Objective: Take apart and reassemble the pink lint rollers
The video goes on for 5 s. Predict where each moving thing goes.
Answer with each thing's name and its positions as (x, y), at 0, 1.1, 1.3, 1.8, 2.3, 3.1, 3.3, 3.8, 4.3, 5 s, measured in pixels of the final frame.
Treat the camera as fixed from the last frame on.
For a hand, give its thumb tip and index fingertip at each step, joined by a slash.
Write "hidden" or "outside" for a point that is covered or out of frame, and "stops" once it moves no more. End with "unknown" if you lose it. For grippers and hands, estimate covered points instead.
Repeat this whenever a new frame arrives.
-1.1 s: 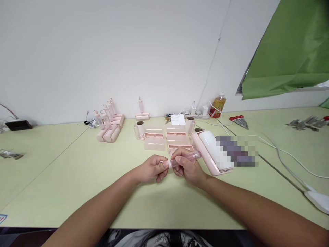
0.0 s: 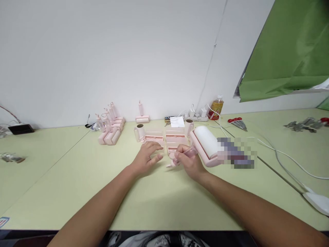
pink lint roller: (202, 148) (162, 149) (161, 150) (162, 151) (162, 150) (160, 142) (157, 139) (163, 144) stops
translucent roller cover: (154, 148) (152, 141) (152, 141) (154, 143) (157, 147) (159, 146) (158, 146) (163, 154) stops
left hand: (163, 157)/(164, 150) (150, 143)/(151, 138) (151, 144)/(152, 138) (154, 146)/(156, 140) (160, 152)/(162, 143) (159, 149)/(155, 141) (157, 146)/(155, 142) (161, 150)/(161, 151) (161, 150)/(160, 149) (162, 152)/(158, 141)
right hand: (174, 152)/(179, 159) (170, 159)/(169, 160) (169, 160)/(167, 159) (169, 160)/(166, 158) (167, 160)/(167, 160) (173, 148)/(168, 154) (170, 149)/(171, 154) (167, 155)/(169, 149) stops

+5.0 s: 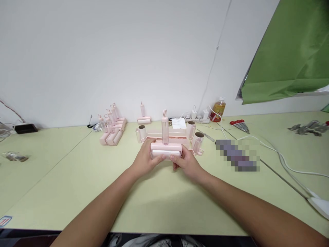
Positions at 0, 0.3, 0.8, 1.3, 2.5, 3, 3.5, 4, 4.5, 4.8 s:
pink lint roller: (166, 146) (165, 147) (172, 138) (142, 101) (130, 120) stops
translucent roller cover: (166, 155) (168, 154) (170, 147) (139, 112) hidden hidden hidden hidden hidden hidden
pink lint roller: (144, 119) (144, 119) (144, 119) (144, 119) (144, 119) (144, 119) (151, 113) (165, 101) (167, 152) (161, 152)
left hand: (164, 154)/(160, 143) (165, 156)/(164, 148) (175, 121)/(169, 123) (126, 77)/(124, 87) (128, 110)/(124, 111) (132, 103)/(127, 100) unknown
right hand: (170, 156)/(172, 151) (169, 157)/(171, 153) (174, 151)/(176, 141) (171, 155)/(170, 147) (170, 163)/(167, 162) (170, 164)/(167, 164) (168, 164)/(166, 164) (170, 157)/(168, 152) (171, 154)/(169, 152) (168, 158)/(166, 154)

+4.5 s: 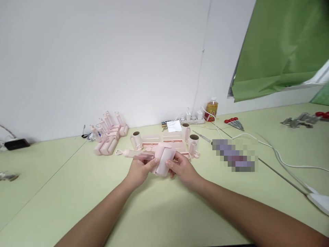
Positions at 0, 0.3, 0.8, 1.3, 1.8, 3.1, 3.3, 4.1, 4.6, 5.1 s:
pink lint roller: (161, 158) (156, 159) (118, 152) (117, 127) (150, 118) (157, 124) stops
white adhesive roll: (138, 139) (138, 139) (138, 139) (138, 139) hidden (137, 139) (138, 138) (161, 168) (159, 176) (160, 173)
pink round end cap: (155, 148) (155, 148) (155, 148) (155, 148) (155, 148) (155, 148) (155, 148) (153, 155) (153, 159) (148, 172)
left hand: (160, 159)/(159, 163) (154, 155)/(153, 158) (118, 148)/(113, 154) (118, 128)/(115, 131) (152, 119)/(147, 117) (138, 139)/(137, 137) (138, 137)/(138, 137) (157, 151)/(157, 156) (154, 174)/(155, 170) (150, 177)/(149, 172)
right hand: (165, 161)/(164, 158) (163, 165)/(161, 160) (160, 176)/(157, 171) (160, 179)/(156, 174) (159, 182)/(154, 175) (159, 187)/(154, 182) (159, 186)/(154, 182) (159, 181)/(161, 174) (160, 192)/(157, 180) (160, 188)/(158, 178)

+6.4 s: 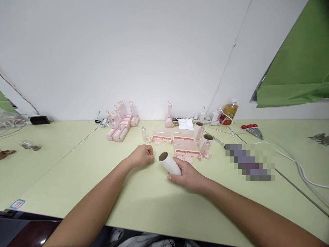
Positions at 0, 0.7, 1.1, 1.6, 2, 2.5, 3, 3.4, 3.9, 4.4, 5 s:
white adhesive roll: (170, 164) (170, 164) (170, 163) (170, 164) (171, 162) (173, 161) (174, 163) (173, 165) (176, 165) (176, 164) (175, 157)
pink round end cap: (152, 158) (152, 155) (158, 153) (161, 155) (163, 154) (166, 153) (166, 152) (165, 155) (170, 151) (181, 151) (189, 159)
pink round end cap: (157, 143) (157, 143) (157, 143) (157, 143) (157, 143) (157, 143) (157, 143) (159, 148) (161, 155) (162, 158) (160, 155)
left hand: (152, 159)/(151, 158) (151, 159)/(150, 158) (161, 154)/(159, 151) (162, 157)/(161, 153) (162, 155)/(160, 141) (168, 163)/(169, 154) (157, 154)/(158, 149) (160, 155)/(163, 147) (163, 158)/(162, 153) (163, 160)/(161, 163) (164, 157)/(168, 154)
right hand: (169, 178)/(169, 170) (169, 177)/(169, 170) (169, 176)/(170, 168) (169, 175)/(169, 168) (169, 174)/(170, 167) (169, 169)/(169, 162) (171, 164)/(170, 162) (170, 166)/(172, 148) (174, 163)/(172, 147) (176, 160)/(180, 151) (177, 161)/(175, 153)

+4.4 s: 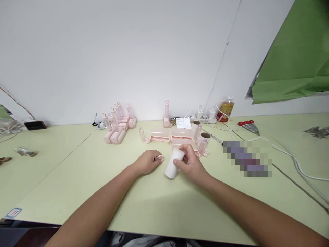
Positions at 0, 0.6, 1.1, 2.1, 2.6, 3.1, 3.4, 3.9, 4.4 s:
white adhesive roll: (174, 164) (173, 157) (172, 156) (177, 151) (175, 166) (175, 166) (173, 168) stops
pink round end cap: (179, 150) (187, 158) (185, 159) hidden hidden hidden hidden hidden hidden
pink round end cap: (160, 158) (158, 155) (159, 152) (164, 146) (167, 153) (168, 153) (167, 155) stops
left hand: (162, 160)/(160, 163) (162, 158)/(166, 154) (159, 161)/(162, 146) (158, 162)/(156, 137) (160, 169)/(173, 149) (153, 151)/(153, 143) (154, 149)/(153, 143) (154, 148)/(152, 138) (156, 154)/(155, 155)
right hand: (174, 160)/(178, 150) (175, 161)/(173, 153) (174, 161)/(171, 151) (180, 152)/(179, 146) (174, 170)/(171, 148) (173, 171)/(171, 148) (172, 174)/(167, 150) (171, 177)/(165, 152) (171, 177)/(165, 153)

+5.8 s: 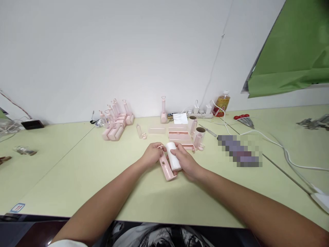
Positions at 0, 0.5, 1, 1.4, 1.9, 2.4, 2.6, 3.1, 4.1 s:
pink round end cap: (170, 144) (169, 145) (168, 146) (168, 145) (162, 150) (162, 153) (163, 152) (163, 151) (163, 154)
left hand: (161, 154)/(165, 150) (162, 152)/(162, 147) (162, 153)/(163, 147) (164, 153)/(164, 149) (164, 161)/(162, 149) (165, 153)/(161, 155) (165, 152)/(160, 154) (166, 152)/(157, 151) (166, 149)/(161, 152)
right hand: (170, 150)/(169, 145) (169, 152)/(169, 144) (168, 155)/(168, 144) (171, 162)/(168, 142) (172, 165)/(162, 146) (173, 167)/(161, 148) (169, 165)/(161, 150) (167, 164)/(161, 152) (169, 165)/(160, 153)

